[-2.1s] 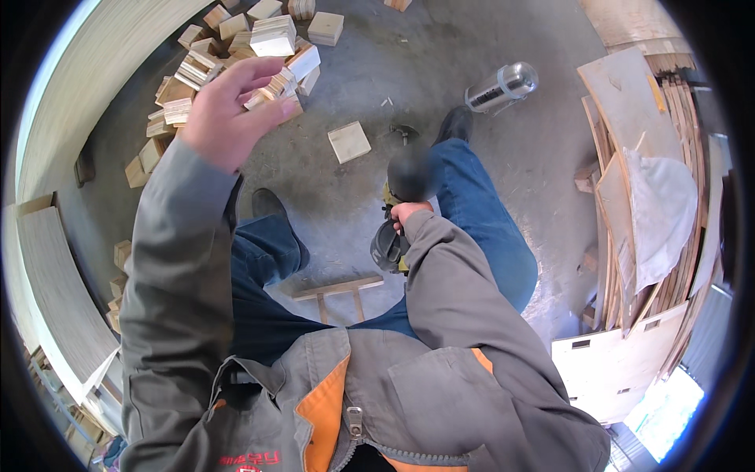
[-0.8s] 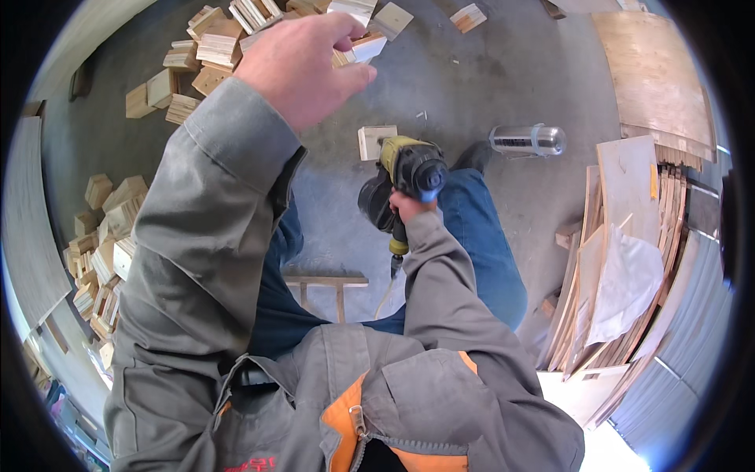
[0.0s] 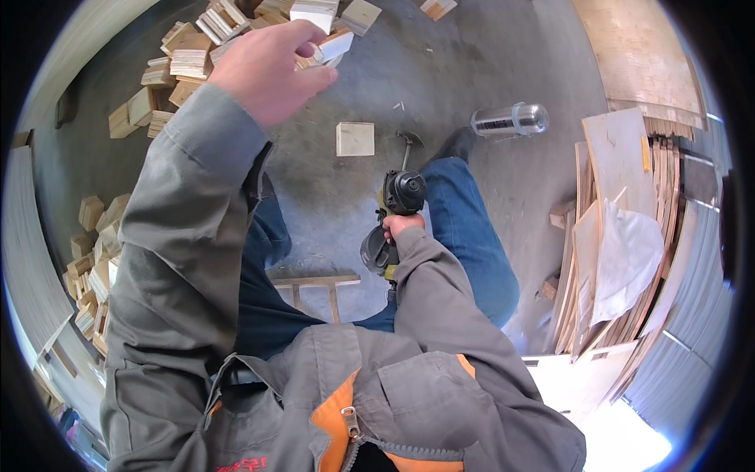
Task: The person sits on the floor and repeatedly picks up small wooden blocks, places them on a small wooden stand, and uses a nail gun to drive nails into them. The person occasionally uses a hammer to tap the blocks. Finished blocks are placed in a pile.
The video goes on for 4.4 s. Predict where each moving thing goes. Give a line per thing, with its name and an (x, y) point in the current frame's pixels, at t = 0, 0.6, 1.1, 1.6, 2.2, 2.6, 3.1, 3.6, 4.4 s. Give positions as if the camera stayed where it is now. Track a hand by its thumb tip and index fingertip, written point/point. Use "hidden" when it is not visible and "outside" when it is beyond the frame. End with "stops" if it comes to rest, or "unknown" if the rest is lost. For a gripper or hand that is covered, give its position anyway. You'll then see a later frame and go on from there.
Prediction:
pale square plywood block: (355, 139) (355, 139) (355, 139) (355, 139) (357, 140) (355, 126) (355, 125) (356, 118) (347, 134)
left hand: (326, 72)/(313, 40) (311, 111)/(309, 76) (319, 129)/(319, 97) (330, 155)/(341, 119) (338, 155)/(352, 126) (341, 129)/(347, 116) (342, 125)/(345, 115) (343, 136)/(348, 104) (330, 132)/(322, 143)

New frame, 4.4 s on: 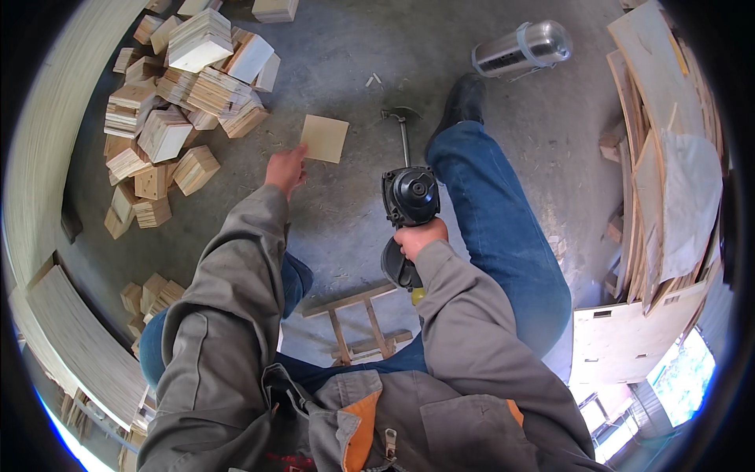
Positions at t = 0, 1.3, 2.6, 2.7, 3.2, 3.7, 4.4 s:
black and olive coil nail gun: (408, 212) (390, 196) (407, 210) (410, 209) (412, 207) (407, 206) (356, 217)
left hand: (303, 145)/(304, 157) (117, 219)/(97, 178) (181, 203)/(161, 156) (191, 203)/(171, 155) (224, 206)/(205, 160) (262, 215)/(244, 160) (356, 256)/(338, 200)
right hand: (397, 235)/(401, 232) (383, 219)/(387, 217) (396, 232)/(399, 234) (397, 230)/(401, 232) (399, 226)/(402, 228) (395, 226)/(399, 231) (357, 241)/(368, 229)

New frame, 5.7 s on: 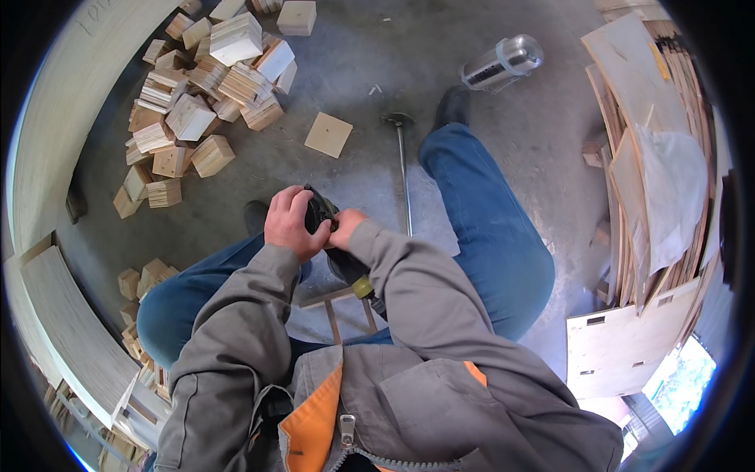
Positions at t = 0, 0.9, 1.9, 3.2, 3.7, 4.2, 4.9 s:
black and olive coil nail gun: (329, 230) (322, 219) (327, 220) (326, 221) (329, 218) stops
pale square plywood block: (329, 135) (331, 113) (336, 86) stops
steel claw hammer: (402, 153) (402, 153) (404, 141) (374, 118) (370, 122) (368, 125) (395, 103)
left hand: (325, 223)/(314, 193) (304, 216)/(294, 188) (303, 213)/(293, 183) (309, 207)/(299, 180) (311, 203)/(300, 176) (310, 199)/(299, 173) (305, 195)/(293, 170)
right hand: (324, 240)/(333, 226) (347, 122)/(353, 116) (399, 171)/(413, 167) (382, 156)/(378, 178) (381, 153)/(382, 176) (379, 150)/(384, 166) (397, 138)/(394, 153)

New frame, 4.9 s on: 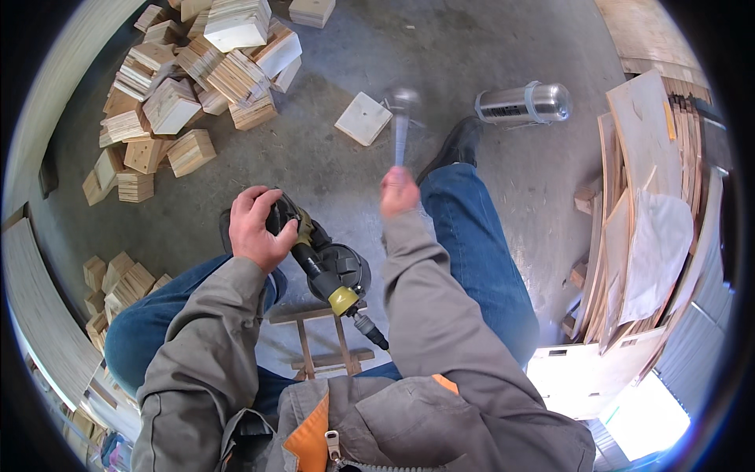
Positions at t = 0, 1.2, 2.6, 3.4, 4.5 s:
black and olive coil nail gun: (316, 248) (313, 247) (334, 224) (306, 241) (335, 227)
pale square plywood block: (363, 119) (363, 119) (363, 119) (375, 101) (181, 412)
steel claw hammer: (401, 130) (388, 180) (377, 195) stops
left hand: (288, 224)/(276, 194) (288, 224)/(276, 197) (323, 178)/(312, 155) (347, 131)/(342, 80) (211, 386)/(176, 368)
right hand: (395, 167)/(387, 181) (383, 220)/(390, 223) (333, 253)/(345, 233) (308, 274)/(317, 256) (337, 251)/(338, 234)

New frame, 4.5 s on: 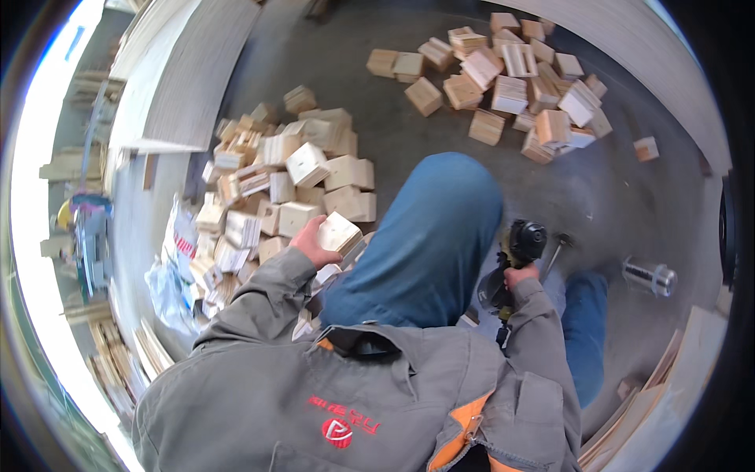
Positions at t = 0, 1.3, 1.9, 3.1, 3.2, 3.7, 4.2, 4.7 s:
black and olive coil nail gun: (517, 257) (513, 253) (504, 259) (500, 257) (501, 256) (499, 258) (497, 257) (504, 256)
layered plywood block with tan face: (552, 127) (552, 127) (552, 127) (554, 146) (554, 161) (536, 213) stops
left hand: (338, 256)/(320, 216) (330, 206)/(328, 186) (405, 109)/(405, 90) (547, 157)/(553, 132) (547, 172)/(553, 150) (542, 220)/(542, 196) (531, 197)/(525, 177) (603, 174)/(601, 154)
right hand: (506, 272)/(511, 264) (503, 270)/(510, 264) (494, 280)/(499, 277) (493, 281)/(499, 278) (494, 280)/(499, 277) (491, 280)/(498, 278) (490, 280)/(497, 278) (494, 275)/(498, 275)

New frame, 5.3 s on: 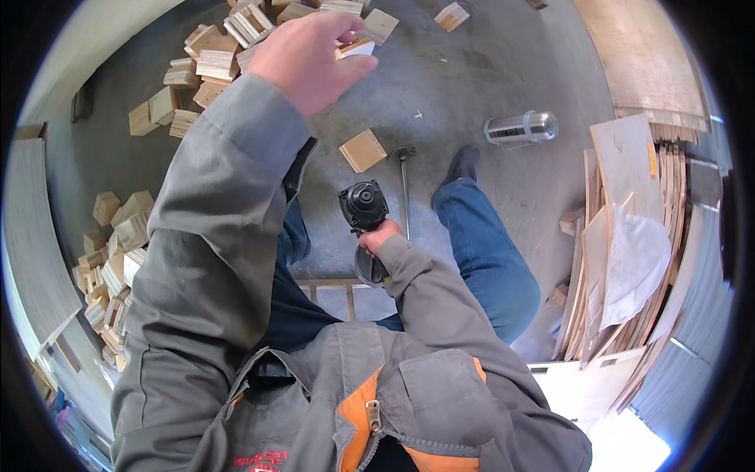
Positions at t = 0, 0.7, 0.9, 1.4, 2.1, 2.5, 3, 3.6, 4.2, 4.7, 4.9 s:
black and olive coil nail gun: (366, 217) (397, 178) (394, 175) (416, 183) (406, 217) (397, 214) stops
layered plywood block with tan face: (363, 151) (363, 151) (363, 151) (363, 151) (363, 151) (363, 151) (370, 152) (356, 126) (356, 136) (366, 140) (366, 140)
left hand: (368, 63)/(355, 27) (356, 62)/(343, 28) (353, 67)/(344, 32) (364, 70)/(355, 35) (347, 124)/(342, 97) (355, 168)/(357, 146) (357, 170)/(359, 150) (344, 145)/(339, 114) (337, 150)/(330, 148) (338, 148)/(321, 142) (344, 117)/(331, 115)
right hand: (362, 241)/(365, 240) (388, 196)/(390, 188) (384, 193)/(387, 185) (404, 202)/(405, 194) (394, 230)/(396, 235) stops

